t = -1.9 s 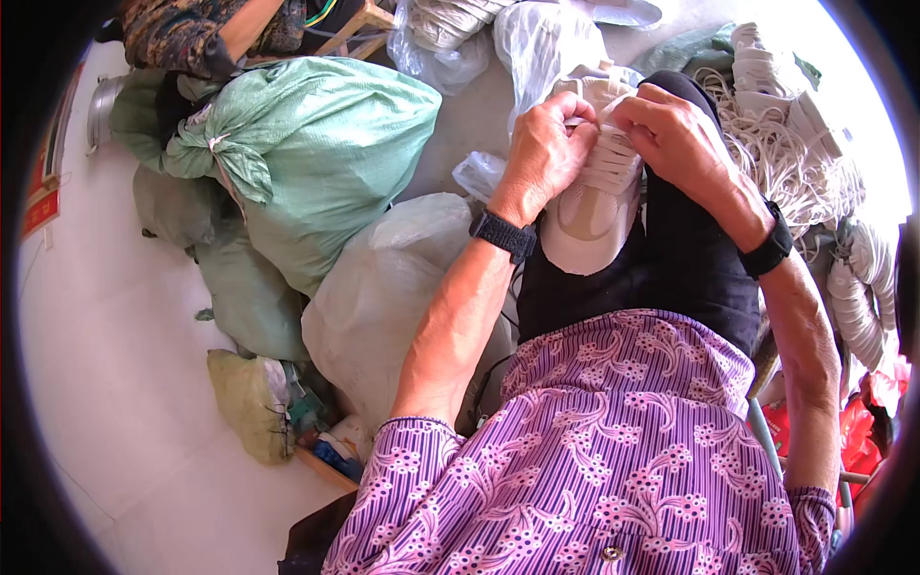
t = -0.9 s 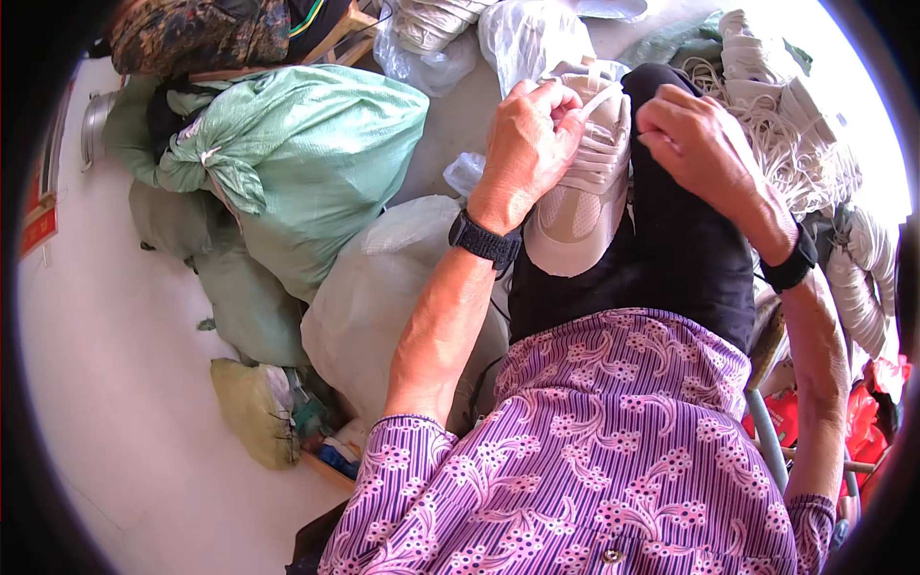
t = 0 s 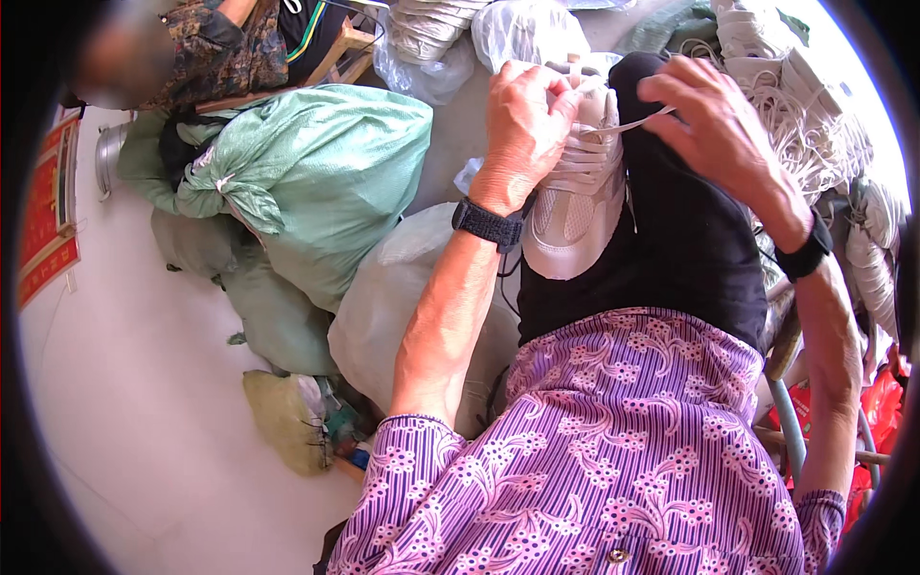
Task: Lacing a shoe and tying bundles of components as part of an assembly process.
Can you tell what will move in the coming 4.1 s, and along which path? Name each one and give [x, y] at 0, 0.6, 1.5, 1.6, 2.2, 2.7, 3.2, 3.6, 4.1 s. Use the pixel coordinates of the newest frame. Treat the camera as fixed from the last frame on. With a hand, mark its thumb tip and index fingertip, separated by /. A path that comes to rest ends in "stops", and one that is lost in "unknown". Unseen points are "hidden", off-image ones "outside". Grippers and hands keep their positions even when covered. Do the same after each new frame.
white and beige sneaker: [578, 175] [544, 181] [565, 178] [566, 175] [561, 174] [570, 177] stops
flat white shoelace: [588, 144] [548, 145] [572, 152] [575, 149] [581, 144] [588, 152] stops
left hand: [575, 95]/[562, 91] [493, 102]/[489, 109] [550, 123]/[539, 117] [559, 125]/[546, 117] [544, 109]/[547, 97] [551, 128]/[548, 126] [567, 140]/[562, 135] [569, 142]/[560, 137] [554, 137]/[547, 126]
right hand: [658, 119]/[658, 97] [810, 204]/[809, 193] [622, 160]/[633, 160] [622, 144]/[634, 145] [620, 126]/[631, 124] [626, 138]/[639, 136] [629, 144]/[636, 136] [622, 144]/[629, 135] [640, 152]/[654, 141]

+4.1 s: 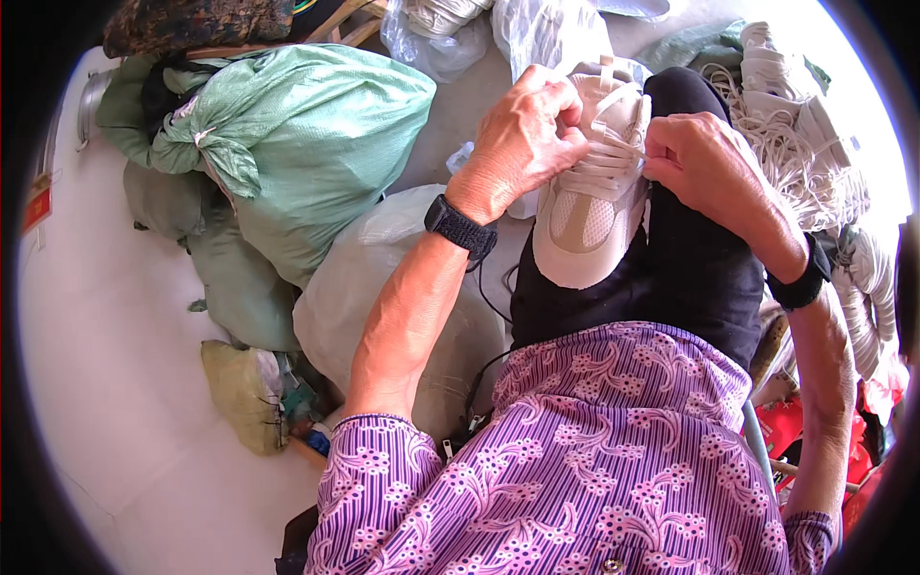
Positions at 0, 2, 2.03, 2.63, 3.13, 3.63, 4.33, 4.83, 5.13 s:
flat white shoelace: [607, 152] [602, 131] [592, 133] [575, 140] [596, 143] stops
left hand: [571, 134]/[566, 122] [364, 92]/[380, 94] [366, 88]/[381, 90] [227, 212]/[233, 210] [270, 190]/[279, 181] [446, 95]/[463, 98] [539, 112]/[538, 132] [543, 123]/[539, 143] [552, 117]/[539, 123]
right hand: [657, 163]/[671, 155] [862, 327]/[858, 318] [866, 316]/[862, 307] [731, 155]/[731, 124] [675, 153]/[674, 143] [652, 134]/[659, 133] [643, 136]/[646, 135] stops

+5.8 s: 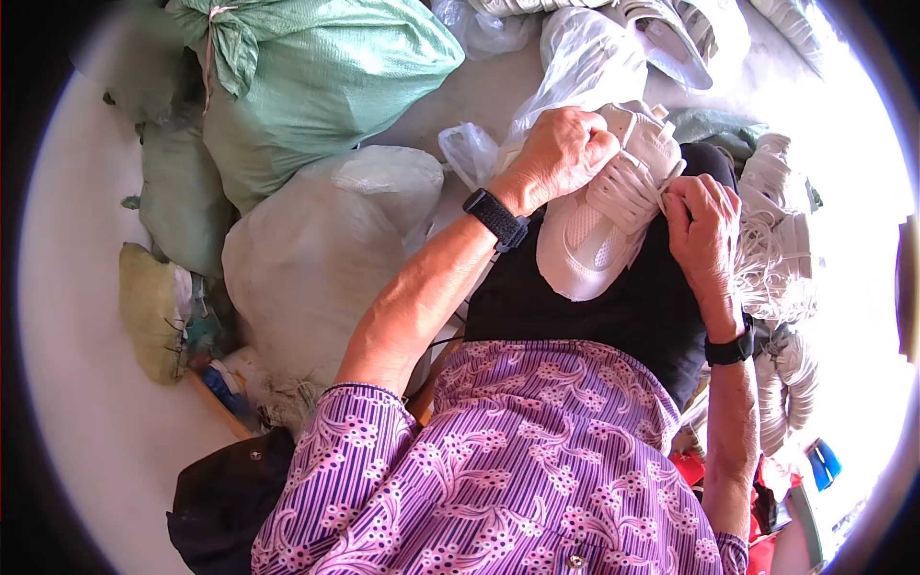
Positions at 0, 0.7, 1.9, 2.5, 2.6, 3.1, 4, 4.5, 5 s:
flat white shoelace: [627, 183] [632, 186] [619, 185] [627, 188] [631, 181] [628, 171] [595, 163] [631, 189] [611, 201]
left hand: [603, 144]/[594, 146] [602, 154]/[590, 162] [602, 142]/[588, 162] [582, 129]/[581, 143] [566, 105]/[571, 118] [512, 53]/[528, 50] [562, 99]/[571, 112] [644, 171]/[634, 170] [634, 184]/[628, 184]
right hand: [674, 193]/[678, 195] [676, 195]/[679, 197] [635, 145]/[626, 133] [651, 151]/[649, 147] [693, 160]/[691, 155] [768, 201]/[768, 198] [795, 271]/[795, 273] [714, 219]/[721, 211] [645, 205]/[649, 205]

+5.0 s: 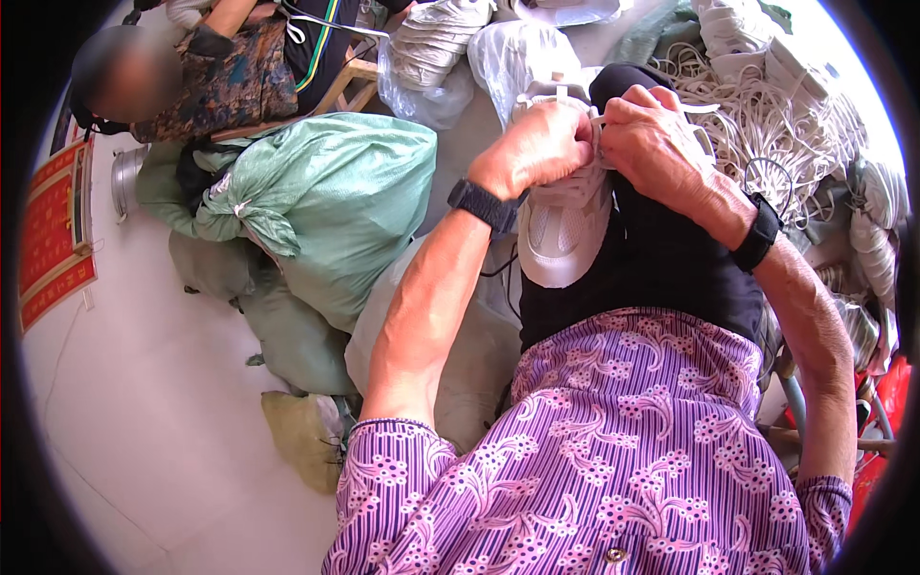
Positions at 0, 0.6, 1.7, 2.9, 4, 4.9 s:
white and beige sneaker: [566, 193] [566, 190] [540, 186] [557, 165] [561, 173] [551, 174]
flat white shoelace: [584, 172] [593, 155] [546, 146] [605, 111] [569, 143] [553, 147]
left hand: [591, 142]/[588, 146] [590, 150]/[584, 146] [564, 76]/[566, 85] [351, 115]/[364, 129] [316, 189]/[320, 182] [504, 114]/[511, 120]
right hand: [616, 152]/[620, 150] [590, 25]/[578, 39] [726, 56]/[716, 37] unknown

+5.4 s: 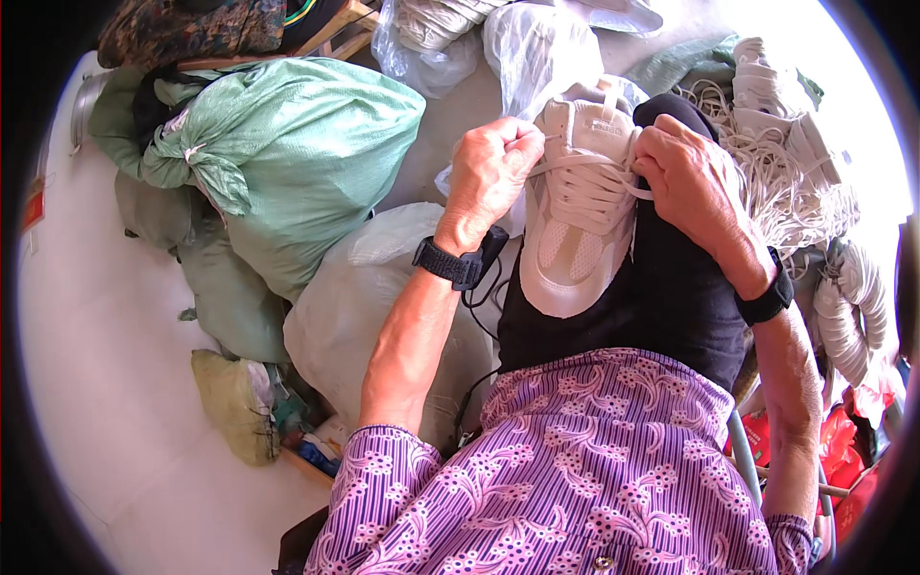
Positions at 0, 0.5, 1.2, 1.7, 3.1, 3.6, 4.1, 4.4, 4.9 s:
flat white shoelace: [589, 178] [592, 178] [591, 185] [586, 194] [592, 172] [609, 196] [601, 186] [601, 194] [598, 161]
left hand: [544, 138]/[537, 142] [557, 125]/[545, 147] [547, 142]/[544, 161] [551, 135]/[541, 158] [502, 126]/[501, 101] [621, 140]/[625, 138] [616, 155]/[622, 151] [619, 160]/[615, 151] [525, 61]/[515, 65]
right hand: [646, 160]/[652, 158] [634, 126]/[640, 126] [573, 133]/[565, 130] [571, 132]/[577, 132] [721, 137]/[721, 135] [645, 171]/[652, 177] [650, 166]/[655, 167] [645, 190]/[652, 188] [658, 219]/[672, 211]

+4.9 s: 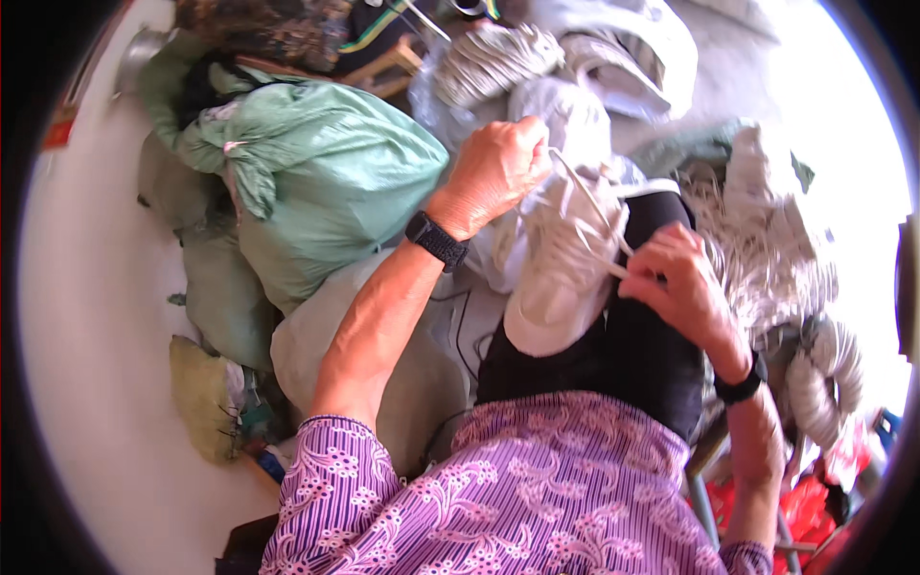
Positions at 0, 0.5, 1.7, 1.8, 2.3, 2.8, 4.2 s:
left hand: [544, 146]/[536, 147] [480, 106]/[473, 109] [581, 184]/[581, 177] [581, 184]/[581, 177] [563, 176]/[559, 173] [559, 185]/[538, 187] [437, 136]/[446, 141]
right hand: [631, 289]/[644, 283] [649, 211]/[651, 209] [598, 208]/[591, 195] [597, 211]/[589, 198] [608, 215]/[612, 210] [634, 209]/[635, 221] [650, 230]/[653, 228]

